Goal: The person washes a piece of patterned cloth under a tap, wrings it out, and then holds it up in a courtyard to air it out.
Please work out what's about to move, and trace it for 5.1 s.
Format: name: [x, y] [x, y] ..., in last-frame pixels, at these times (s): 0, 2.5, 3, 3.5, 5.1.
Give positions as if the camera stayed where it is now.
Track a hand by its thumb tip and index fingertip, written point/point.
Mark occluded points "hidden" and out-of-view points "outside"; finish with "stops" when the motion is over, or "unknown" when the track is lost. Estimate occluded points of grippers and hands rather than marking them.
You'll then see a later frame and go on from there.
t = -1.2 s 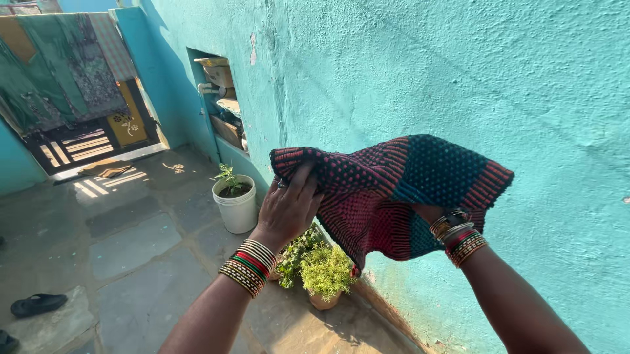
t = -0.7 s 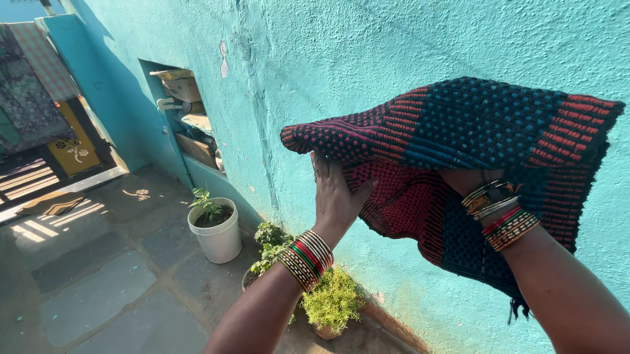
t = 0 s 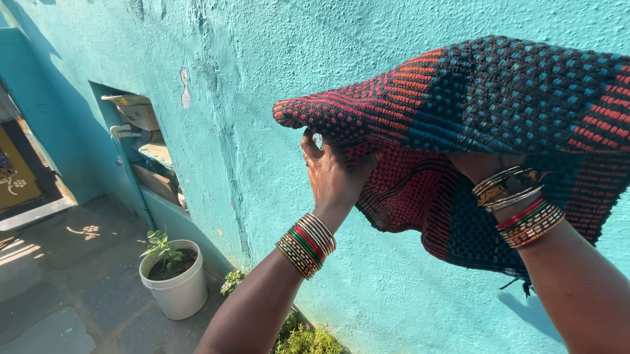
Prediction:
pink, teal and orange woven mat: [453, 138] outside outside outside outside
left hand: [380, 157]/[340, 122] outside outside outside [358, 10]/outside
right hand: [429, 130]/[439, 98] outside outside outside [612, 62]/[621, 62]

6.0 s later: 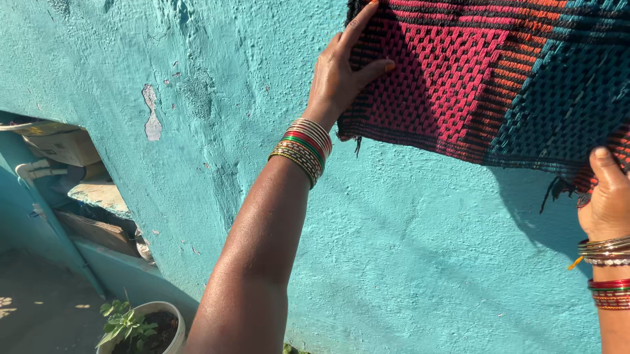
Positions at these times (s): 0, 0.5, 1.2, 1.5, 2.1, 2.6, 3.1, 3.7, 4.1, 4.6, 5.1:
pink, teal and orange woven mat: [507, 59] [489, 57] [504, 42] [496, 45] [496, 58] [475, 46] [447, 10] outside outside outside outside
left hand: [389, 67]/[370, 6] [339, 78]/[355, 36] [341, 67]/[360, 22] [336, 65]/[352, 19] [335, 77]/[353, 33] [334, 69]/[352, 27] [297, 44]/outside [202, 13]/outside outside outside outside
right hand: [590, 155]/[601, 146] [551, 160]/[585, 140] [572, 157]/[611, 137] [574, 155]/[617, 131] [576, 187]/[595, 177] [552, 174]/[552, 168] [540, 154]/[535, 151] [398, 96]/[423, 56] [327, 63]/[353, 11] [310, 50]/outside [309, 62]/[329, 9]

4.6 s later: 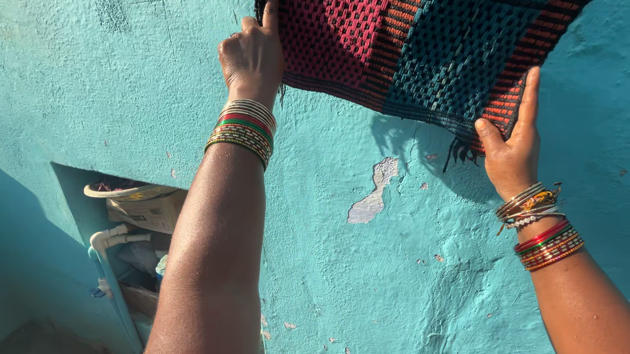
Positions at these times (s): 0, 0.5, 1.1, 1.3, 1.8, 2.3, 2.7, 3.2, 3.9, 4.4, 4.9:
pink, teal and orange woven mat: [413, 41] [393, 47] [369, 131] [369, 131] hidden hidden hidden hidden hidden hidden hidden
left hand: [262, 38]/outside [250, 43]/[241, 5] [472, 269]/[469, 217] outside outside unknown
right hand: [479, 123]/[531, 76] [477, 136]/[512, 87] outside outside unknown

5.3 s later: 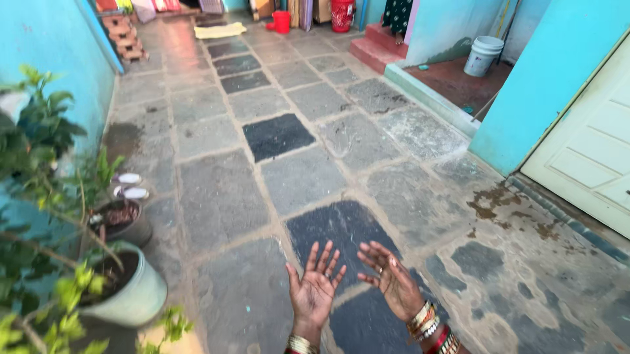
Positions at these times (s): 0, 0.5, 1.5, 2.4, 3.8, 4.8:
left hand: [287, 265]/[318, 244] [309, 210]/[335, 202] [472, 140]/[497, 136] [444, 66]/[464, 65] [427, 17]/[440, 16] [435, 2]/[447, 3]
right hand: [393, 257]/[372, 245] [382, 209]/[366, 201] [585, 160]/[564, 148] [534, 84]/[523, 78] [476, 23]/[469, 22] [473, 5]/[469, 3]

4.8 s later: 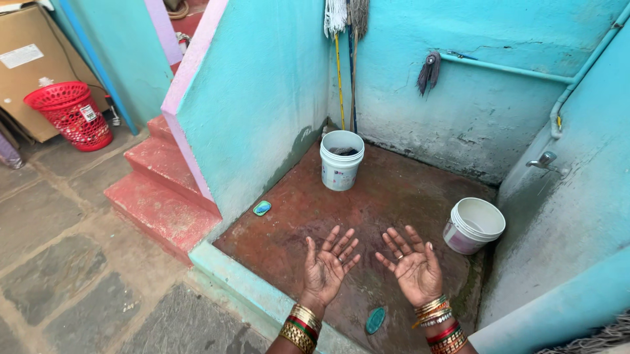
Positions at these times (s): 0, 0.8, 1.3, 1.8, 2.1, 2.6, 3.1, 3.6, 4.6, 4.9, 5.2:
black and white diamond-patterned cloth: [340, 151] [340, 151] [340, 151] [340, 151] [340, 151] [340, 151] [340, 151] [340, 151] [342, 150] [345, 146] [350, 136]
left hand: [307, 236]/[339, 225] [282, 157]/[307, 154] [294, 128]/[314, 125] [311, 112]/[328, 112] [309, 108]/[325, 107] [308, 106]/[322, 106] [312, 115]/[323, 113] [322, 123]/[331, 123] [326, 135]/[334, 134] [330, 135]/[338, 135] [331, 122]/[337, 125]
right hand: [429, 241]/[407, 227] [386, 161]/[372, 152] [388, 128]/[376, 124] [402, 113]/[391, 111] [396, 108]/[385, 107] [380, 106]/[371, 106] [366, 128]/[363, 132] [353, 145]/[352, 148] [354, 146]/[354, 146] [356, 142]/[357, 142] [362, 125]/[363, 125]

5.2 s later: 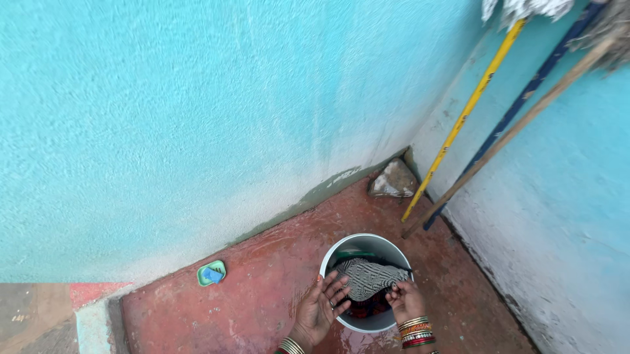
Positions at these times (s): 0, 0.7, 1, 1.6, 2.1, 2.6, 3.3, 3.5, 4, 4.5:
black and white diamond-patterned cloth: [369, 277] [398, 260] [376, 257] [300, 261] [340, 230] [356, 241] [308, 257] [274, 248] outside hidden
left hand: [318, 277]/[336, 275] [355, 228]/[346, 219] [384, 203]/[388, 188] [341, 193]/[339, 167] [361, 140]/[332, 125] [329, 213]/[319, 167] [304, 145]/[342, 103] [308, 250]/[291, 101] outside outside
right hand: [398, 280]/[400, 279] [475, 273]/[461, 246] [419, 227]/[437, 179] [370, 204]/[342, 180] [348, 185]/[361, 92] [429, 144]/[431, 115] [321, 180]/[369, 100] [345, 146]/[385, 115] [551, 342]/[539, 173] unknown

